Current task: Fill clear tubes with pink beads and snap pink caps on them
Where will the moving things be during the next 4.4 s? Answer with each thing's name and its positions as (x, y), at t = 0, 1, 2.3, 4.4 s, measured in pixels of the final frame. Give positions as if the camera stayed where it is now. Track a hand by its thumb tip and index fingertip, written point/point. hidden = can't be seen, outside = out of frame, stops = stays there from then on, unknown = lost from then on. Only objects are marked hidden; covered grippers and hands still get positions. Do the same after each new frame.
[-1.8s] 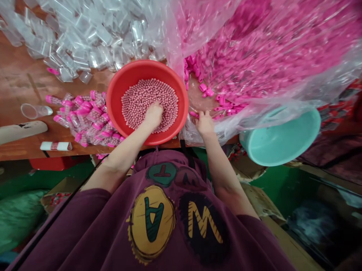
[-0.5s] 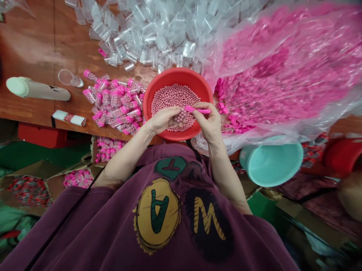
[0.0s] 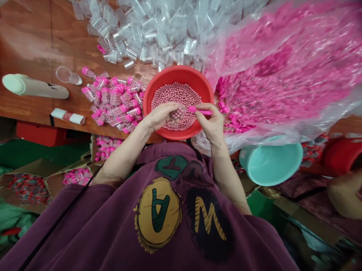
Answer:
bunch of clear tubes with pink beads: (179, 114) (188, 119) (190, 127) (195, 112)
pink cap with loop: (197, 111) (195, 111) (198, 126) hidden
left hand: (180, 106)/(185, 109) (200, 109)/(198, 115) (202, 124)/(197, 122) (197, 114)/(200, 110)

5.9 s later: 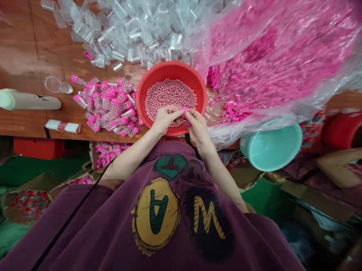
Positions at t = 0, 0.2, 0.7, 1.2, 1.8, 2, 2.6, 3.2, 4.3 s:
pink cap with loop: (186, 111) (187, 110) (186, 109) (186, 111) (201, 107) (205, 102) (193, 111) (191, 116) (193, 112)
left hand: (188, 110)/(181, 113) (187, 108)/(181, 112) (185, 110)/(180, 107) (184, 112)/(181, 109) (180, 110)/(180, 110) (180, 108)/(184, 110) (185, 117)/(187, 108) (182, 100)/(189, 107) (191, 111)/(189, 118)
right hand: (186, 111)/(183, 111) (187, 109)/(185, 108) (190, 107)/(188, 107) (183, 113)/(184, 110) (195, 109)/(198, 103) (199, 105)/(201, 100) (200, 105)/(203, 95) (189, 119)/(188, 114) (196, 115)/(189, 109)

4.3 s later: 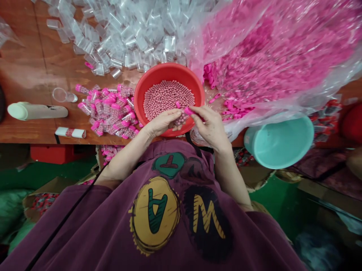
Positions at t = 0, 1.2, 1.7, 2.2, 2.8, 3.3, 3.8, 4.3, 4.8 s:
bunch of clear tubes with pink beads: (180, 118) (181, 119) (181, 121) (182, 122) (182, 122) (188, 128) (186, 127) (115, 109) hidden
pink cap with loop: (188, 111) (187, 111) (187, 115) (188, 115) (187, 117) (196, 128) (193, 124) (111, 97) hidden
left hand: (186, 110)/(185, 118) (189, 113)/(185, 118) (189, 115)/(184, 121) (191, 116)/(186, 121) (193, 118)/(188, 121) (202, 129)/(194, 133) (194, 124)/(191, 129) (123, 112)/(117, 105) (170, 110)/(173, 108)
right hand: (190, 114)/(184, 109) (191, 116)/(184, 108) (190, 119)/(183, 112) (192, 118)/(185, 112) (192, 124)/(183, 116) (206, 109)/(179, 108) (212, 107)/(185, 103) (177, 107)/(179, 104) (189, 113)/(185, 110)

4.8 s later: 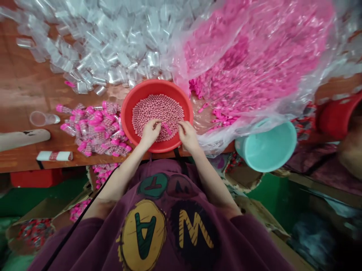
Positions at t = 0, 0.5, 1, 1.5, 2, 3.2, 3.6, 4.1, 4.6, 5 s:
handful of empty clear tubes: hidden hidden hidden (151, 58) (155, 129) (159, 132) (156, 131) (152, 136) (162, 136) (162, 136)
right hand: (178, 126)/(174, 123) (178, 92)/(172, 90) unknown

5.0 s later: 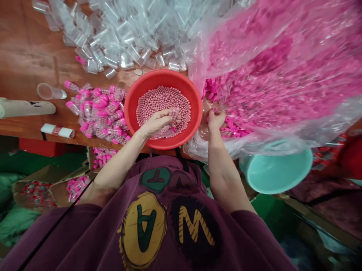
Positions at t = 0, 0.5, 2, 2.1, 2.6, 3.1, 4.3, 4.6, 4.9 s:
bunch of clear tubes with pink beads: (175, 117) (175, 121) (144, 118) (140, 124) (163, 138) (176, 140) (179, 154) (178, 160) (172, 147)
pink cap with loop: hidden (183, 113) (138, 119) (139, 122) (169, 131) (183, 136) (187, 157) (187, 163) (179, 147)
left hand: (174, 118)/(180, 113) (173, 115)/(179, 117) (155, 121)/(147, 122) (147, 121)/(146, 124) (169, 138)/(173, 130) (193, 141)/(184, 140) (192, 165)/(185, 156) (193, 170)/(187, 162) (184, 149)/(182, 145)
right hand: (215, 109)/(214, 111) (187, 115)/(185, 112) (139, 121)/(142, 118) (140, 124)/(144, 123) (172, 131)/(170, 129) (186, 139)/(181, 134) (205, 128)/(180, 116) (201, 133)/(176, 117) (208, 129)/(187, 121)

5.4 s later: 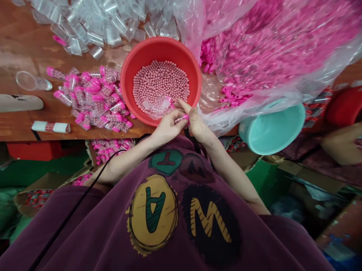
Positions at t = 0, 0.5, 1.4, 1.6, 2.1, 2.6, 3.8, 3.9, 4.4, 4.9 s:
bunch of clear tubes with pink beads: (180, 120) (174, 111) (98, 104) hidden hidden hidden hidden hidden hidden hidden
pink cap with loop: (186, 117) (179, 106) (99, 95) hidden hidden hidden hidden hidden hidden hidden
bunch of clear tubes with pink beads: hidden hidden hidden hidden hidden hidden (181, 97) (174, 101) (162, 111) (162, 102)
left hand: (193, 118)/(187, 120) (184, 108)/(180, 106) (107, 100)/(97, 89) (115, 99)/(112, 90) (165, 109)/(162, 95) (156, 85)/(154, 77) (180, 92)/(185, 89) (175, 92)/(181, 93) (168, 100)/(166, 109) (165, 86)/(164, 93)
right hand: (194, 108)/(173, 101) (170, 121)/(178, 101) (156, 111)/(157, 100) (149, 109)/(146, 100) (162, 98)/(160, 97) (164, 102)/(165, 99) (189, 93)/(182, 82) (182, 99)/(172, 87) (167, 113)/(167, 112) (207, 64)/(204, 68)

